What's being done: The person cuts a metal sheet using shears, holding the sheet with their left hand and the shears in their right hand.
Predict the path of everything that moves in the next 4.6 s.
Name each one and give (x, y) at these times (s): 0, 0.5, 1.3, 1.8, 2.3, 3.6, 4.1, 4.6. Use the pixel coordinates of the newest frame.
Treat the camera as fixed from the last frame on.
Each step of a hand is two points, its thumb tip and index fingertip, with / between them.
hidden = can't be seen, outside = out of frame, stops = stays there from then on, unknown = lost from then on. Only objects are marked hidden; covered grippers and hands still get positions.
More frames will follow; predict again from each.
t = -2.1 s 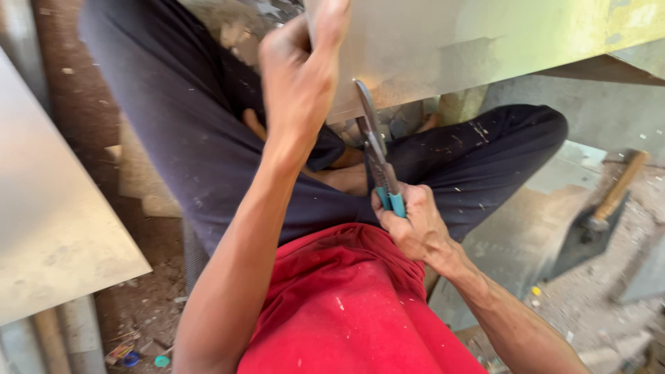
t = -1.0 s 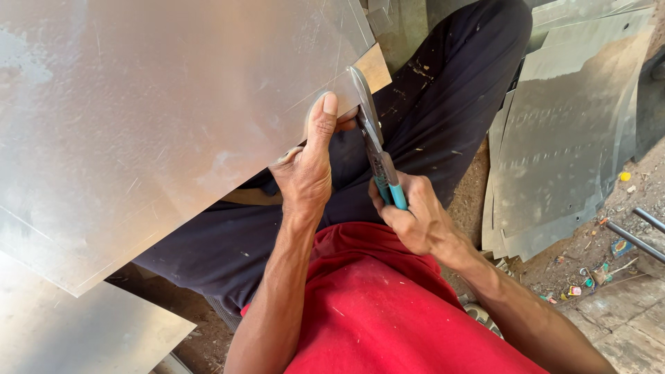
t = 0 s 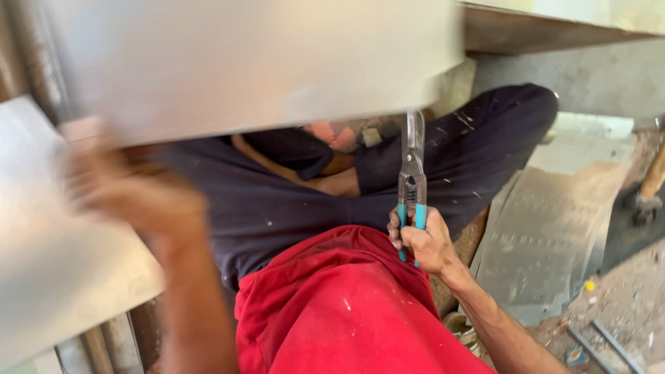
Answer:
teal-handled metal shears: (412, 182) (353, 165) (359, 168) (427, 183) (431, 176) (370, 190) (338, 160) (358, 157)
silver metal sheet: (260, 57) (380, 36) (376, 56) (310, 57) (321, 55) (393, 49) (366, 53) (409, 59)
left hand: (102, 138)/(95, 115) (295, 113)/(297, 109) (272, 48)/(281, 74) (428, 112)/(427, 113) (435, 121)/(432, 119) (294, 106)/(294, 97) (279, 111)/(282, 105) (291, 29)/(285, 73)
right hand: (404, 231)/(393, 227) (363, 228)/(341, 195) (382, 223)/(365, 207) (413, 235)/(395, 200) (412, 225)/(405, 218) (381, 252)/(357, 227) (349, 222)/(329, 192) (371, 213)/(368, 209)

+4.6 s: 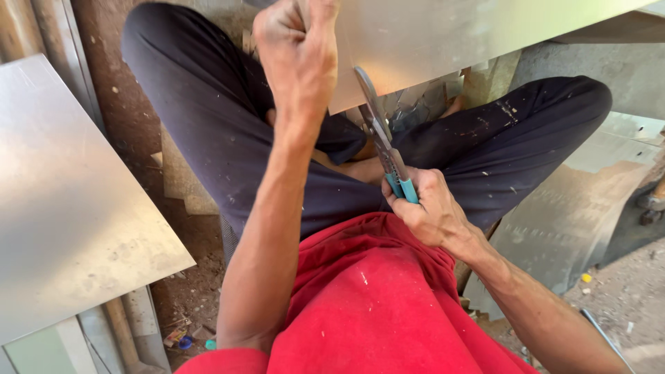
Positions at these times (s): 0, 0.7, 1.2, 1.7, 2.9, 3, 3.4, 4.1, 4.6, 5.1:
teal-handled metal shears: (386, 143) (444, 148) (440, 146) (436, 157) (365, 143) (362, 143) (454, 169) (454, 145) (446, 169) (454, 129)
silver metal sheet: (457, 36) (305, 31) (300, 18) (281, 31) (408, 26) (409, 32) (321, 25) (328, 36) (274, 11) outside
left hand: (324, 0)/(313, 52) (436, 84)/(437, 79) (422, 79)/(408, 72) (333, 102)/(294, 76) (304, 77)/(303, 88) (289, 37)/(286, 80) (402, 81)/(405, 95) (452, 87)/(445, 81) (442, 96)/(417, 81) (277, 75)/(286, 57)
right hand: (399, 203)/(395, 199) (436, 210)/(418, 175) (450, 195)/(450, 195) (443, 205)/(441, 202) (375, 198)/(373, 197) (376, 199)/(373, 197) (442, 230)/(426, 199) (438, 203)/(429, 194) (444, 226)/(438, 219) (450, 200)/(432, 189)

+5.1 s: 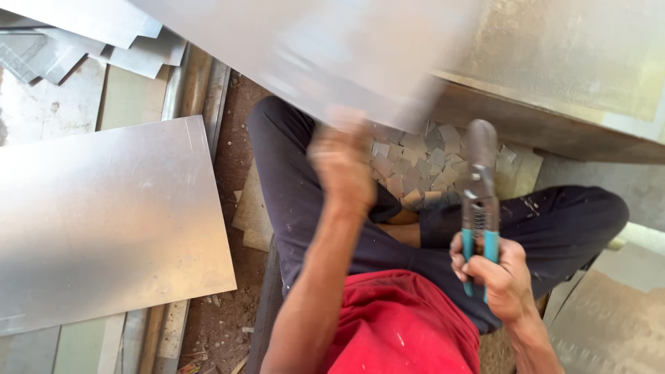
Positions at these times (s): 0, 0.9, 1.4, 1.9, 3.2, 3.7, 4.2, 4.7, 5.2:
teal-handled metal shears: (480, 203) (445, 216) (404, 185) (403, 183) (473, 219) (466, 232) (422, 214) (408, 191) (411, 206)
silver metal sheet with pale edge: (566, 52) (517, 72) (457, 85) (451, 92) (402, 102) (368, 102) (460, 111) (453, 108) (457, 111)
left hand: (354, 125)/(362, 118) (385, 124)/(388, 125) (372, 132)/(374, 128) (367, 108)/(362, 126) (476, 159)/(470, 156) (449, 167)/(433, 152) (379, 142)/(381, 138) (380, 140)/(381, 137) (374, 95)/(372, 123)
right hand: (468, 263)/(455, 251) (442, 266)/(430, 258) (402, 239)/(390, 211) (406, 231)/(402, 230) (460, 260)/(453, 259) (459, 270)/(456, 269) (421, 270)/(406, 249) (406, 240)/(396, 226) (420, 258)/(406, 244)

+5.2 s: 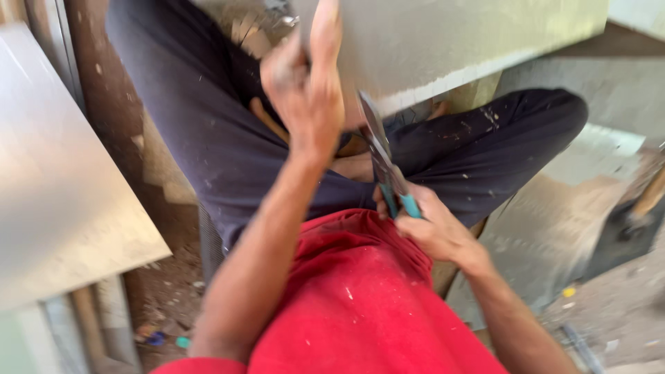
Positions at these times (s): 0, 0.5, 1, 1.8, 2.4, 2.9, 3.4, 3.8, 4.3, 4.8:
teal-handled metal shears: (384, 161) (451, 179) (453, 169) (437, 174) (375, 146) (370, 133) (444, 167) (455, 153) (441, 157) (438, 173)
silver metal sheet with pale edge: (457, 44) (352, 25) (367, 18) (310, 15) (475, 16) (461, 21) (324, 3) (353, 25) (339, 14) (297, 22)
left hand: (327, 19)/(328, 61) (471, 108)/(463, 102) (473, 114)/(467, 105) (249, 66)/(233, 36) (327, 79)/(329, 70) (314, 31)/(314, 57) (395, 67)/(393, 85) (458, 89)/(453, 86) (445, 82)/(420, 66) (273, 77)/(239, 54)
right hand: (401, 222)/(383, 204) (432, 231)/(419, 196) (436, 217)/(429, 211) (430, 223)/(427, 222) (383, 214)/(360, 178) (376, 193)/(373, 192) (431, 229)/(416, 193) (440, 215)/(424, 184) (456, 207)/(458, 195) (430, 224)/(423, 226)

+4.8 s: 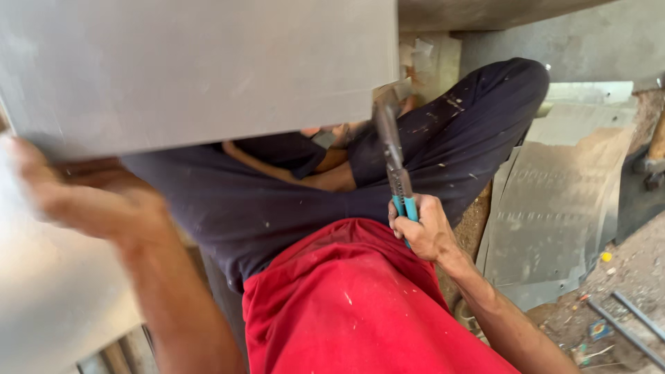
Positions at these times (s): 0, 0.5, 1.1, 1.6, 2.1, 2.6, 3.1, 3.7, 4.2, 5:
teal-handled metal shears: (396, 166) (326, 155) (320, 147) (412, 174) (411, 149) (409, 153) (426, 157) (361, 140) (384, 154) (313, 134)
silver metal sheet with pale edge: (197, 68) (336, 39) (336, 44) (262, 43) (275, 41) (280, 38) (210, 22) hidden hidden hidden
left hand: (185, 122)/(156, 109) (255, 107)/(258, 102) (236, 80)/(243, 100) (364, 93)/(367, 101) (399, 96)/(395, 95) (394, 96)/(383, 90) (399, 104)/(382, 89) outside (217, 51)/(214, 55) (240, 96)/(244, 89)
right hand: (400, 218)/(395, 221) (346, 219)/(325, 193) (340, 202)/(340, 202) (400, 229)/(384, 202) (399, 208)/(385, 181) (407, 201)/(404, 201) (417, 209)/(405, 201) (378, 201)/(361, 195) (386, 206)/(377, 206) (332, 198)/(318, 182)

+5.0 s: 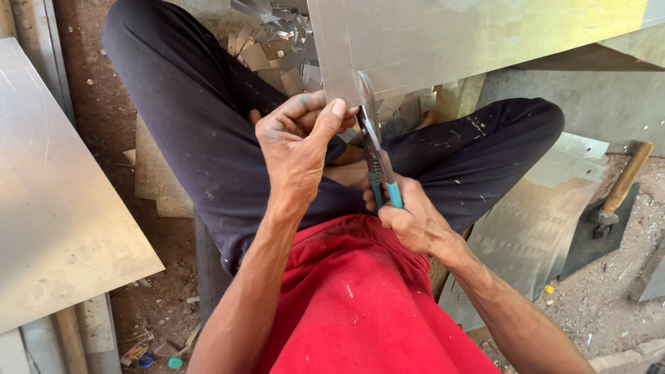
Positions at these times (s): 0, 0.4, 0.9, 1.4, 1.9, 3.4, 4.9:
teal-handled metal shears: (376, 149) (379, 151) (429, 185) (430, 172) (448, 189) (381, 161) (446, 170)
silver metal sheet with scribed lines: (462, 39) (470, 50) (321, 55) (325, 55) (308, 34) (449, 68) (354, 46)
left hand: (338, 104)/(339, 97) (337, 9)/(321, 60) (438, 111)/(436, 108) (437, 118)/(433, 113) (453, 123)/(425, 97) (347, 99)/(340, 106) (455, 107)/(443, 100)
right hand: (386, 213)/(369, 194) (385, 212)/(382, 210) (424, 237)/(405, 209) (420, 221)/(412, 219) (440, 233)/(435, 229) (390, 216)/(387, 217) (443, 216)/(437, 214)

